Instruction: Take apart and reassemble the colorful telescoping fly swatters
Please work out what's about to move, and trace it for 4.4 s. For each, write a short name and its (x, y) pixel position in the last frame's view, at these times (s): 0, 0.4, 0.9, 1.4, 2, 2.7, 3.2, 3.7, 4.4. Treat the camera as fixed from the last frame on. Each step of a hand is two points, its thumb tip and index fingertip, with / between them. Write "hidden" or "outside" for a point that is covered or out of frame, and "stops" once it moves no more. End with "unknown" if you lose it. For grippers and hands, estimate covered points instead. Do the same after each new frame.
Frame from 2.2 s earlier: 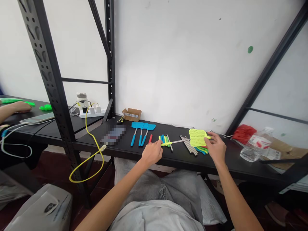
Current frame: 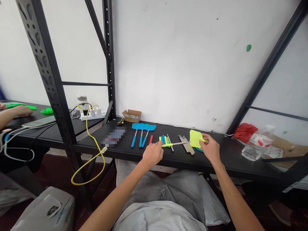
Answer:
yellow-green swatter head: (196, 139) (196, 137) (195, 137) (199, 134) (208, 138) (205, 136) (206, 133) (204, 133) (201, 133)
right hand: (201, 140)/(201, 136) (201, 140)/(201, 135) (201, 140)/(202, 136) (203, 139)/(204, 137) (200, 138)/(201, 136) (195, 138)/(195, 135) (194, 139)/(194, 136) (192, 139)/(191, 137) (190, 140)/(189, 138)

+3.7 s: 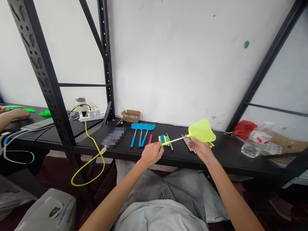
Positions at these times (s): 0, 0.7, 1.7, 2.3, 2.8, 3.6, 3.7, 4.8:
yellow-green swatter head: (202, 131) (199, 132) (138, 120) (142, 126) stops
metal rod with yellow-green handle: (171, 141) (169, 142) (132, 131) (136, 134) (135, 133) (136, 137) stops
red swatter handle: (150, 139) (150, 139) (150, 139) (150, 139) (150, 139) (150, 139) (150, 139) (156, 142)
telescoping metal rod: (169, 142) (169, 142) (169, 142) (169, 142) (169, 142) (171, 143) (172, 143) (179, 146)
left hand: (162, 147)/(161, 149) (163, 147)/(161, 148) (131, 136)/(132, 132) (136, 141)/(139, 138) (142, 139)/(138, 139) (145, 143)/(144, 138) (147, 142)/(145, 137) (155, 147)/(156, 144)
right hand: (191, 138)/(190, 136) (189, 138)/(188, 137) (175, 147)/(175, 149) (176, 147)/(175, 149) (175, 147)/(175, 149) (175, 149)/(176, 152) (175, 149)/(178, 152) (178, 151)/(184, 158)

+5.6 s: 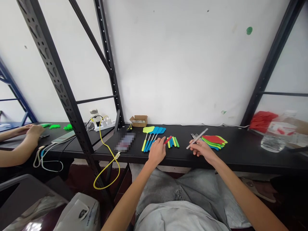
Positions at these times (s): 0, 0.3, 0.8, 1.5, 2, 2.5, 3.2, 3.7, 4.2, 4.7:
red swatter handle: (168, 140) (172, 144) (174, 147) (174, 153) (174, 148) stops
telescoping metal rod: (197, 139) (200, 140) (197, 142) (192, 145) (196, 142) (196, 142) (194, 143) (191, 144) stops
left hand: (164, 144)/(166, 138) (167, 146)/(170, 144) (167, 148)/(171, 147) (167, 151)/(172, 149) (170, 150)/(171, 150) (168, 150)/(170, 150) (169, 150)/(170, 150) (169, 149)/(170, 150) (170, 150)/(170, 150) (171, 150)/(173, 148)
right hand: (190, 144)/(190, 144) (193, 140)/(188, 141) (190, 142)/(188, 143) (185, 146)/(183, 147) (190, 142)/(188, 144) (192, 141)/(188, 142) (192, 142)/(191, 143) (194, 141)/(190, 143) (194, 141)/(190, 143) (192, 141)/(187, 144)

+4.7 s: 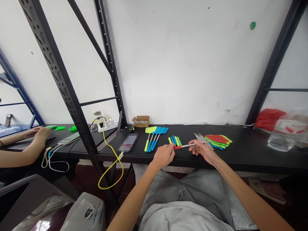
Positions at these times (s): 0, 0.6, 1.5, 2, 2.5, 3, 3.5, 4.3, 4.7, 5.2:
telescoping metal rod: (193, 144) (191, 141) (186, 145) (189, 141) (188, 142) (189, 142) (188, 142) (188, 142) (188, 142) (186, 141)
red swatter head: (218, 139) (218, 139) (218, 139) (218, 139) (216, 137) (219, 132) (227, 128) (226, 122) (212, 127) (208, 128)
right hand: (194, 140)/(190, 144) (198, 137)/(195, 139) (192, 141)/(193, 148) (200, 139)/(199, 139) (219, 142)/(221, 140) (225, 138)/(225, 138) (233, 133)/(234, 134) (227, 127)/(225, 127) (204, 133)/(202, 134) (200, 135)/(198, 135)

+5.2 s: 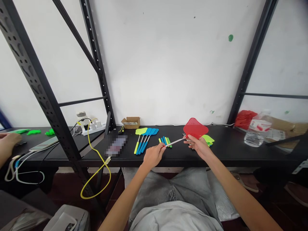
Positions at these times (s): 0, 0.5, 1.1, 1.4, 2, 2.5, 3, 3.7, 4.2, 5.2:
red swatter handle: (164, 147) hidden hidden hidden hidden hidden hidden hidden (134, 148) (134, 148)
telescoping metal rod: (175, 142) (174, 141) (173, 141) (171, 142) (172, 143) (163, 132) (136, 135) (137, 138) stops
red swatter head: (195, 129) (196, 128) (195, 130) (192, 132) (190, 135) (175, 120) (141, 126) (139, 131) stops
left hand: (165, 147)/(165, 148) (164, 147)/(163, 150) (164, 147)/(163, 150) (164, 147)/(163, 150) (165, 148)/(164, 149) (156, 143)/(160, 140) (134, 143)/(136, 140) (147, 145)/(142, 141) (164, 150)/(163, 141) (160, 149)/(160, 150)
right hand: (188, 136)/(186, 136) (188, 135)/(186, 134) (185, 136)/(182, 136) (183, 138)/(180, 137) (181, 139)/(178, 141) (178, 141)/(175, 142) (178, 141)/(175, 143) (178, 142)/(174, 144) (174, 147)/(170, 148) (190, 145)/(189, 143)

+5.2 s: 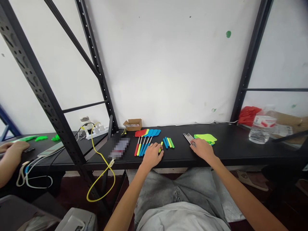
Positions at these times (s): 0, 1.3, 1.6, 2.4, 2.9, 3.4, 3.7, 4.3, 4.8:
telescoping metal rod: hidden hidden hidden (186, 142) (188, 137) (192, 136) (191, 139) (185, 144) (184, 146)
bunch of metal rods: (190, 139) (183, 141) (183, 141) (181, 141) (184, 143) stops
right hand: (192, 145)/(192, 143) (185, 147)/(186, 142) (185, 147)/(185, 142) (185, 144)/(188, 142) (189, 140)/(188, 144) (191, 136)/(189, 140) (184, 138)/(183, 139) (181, 143)/(179, 144) (179, 146)/(176, 147)

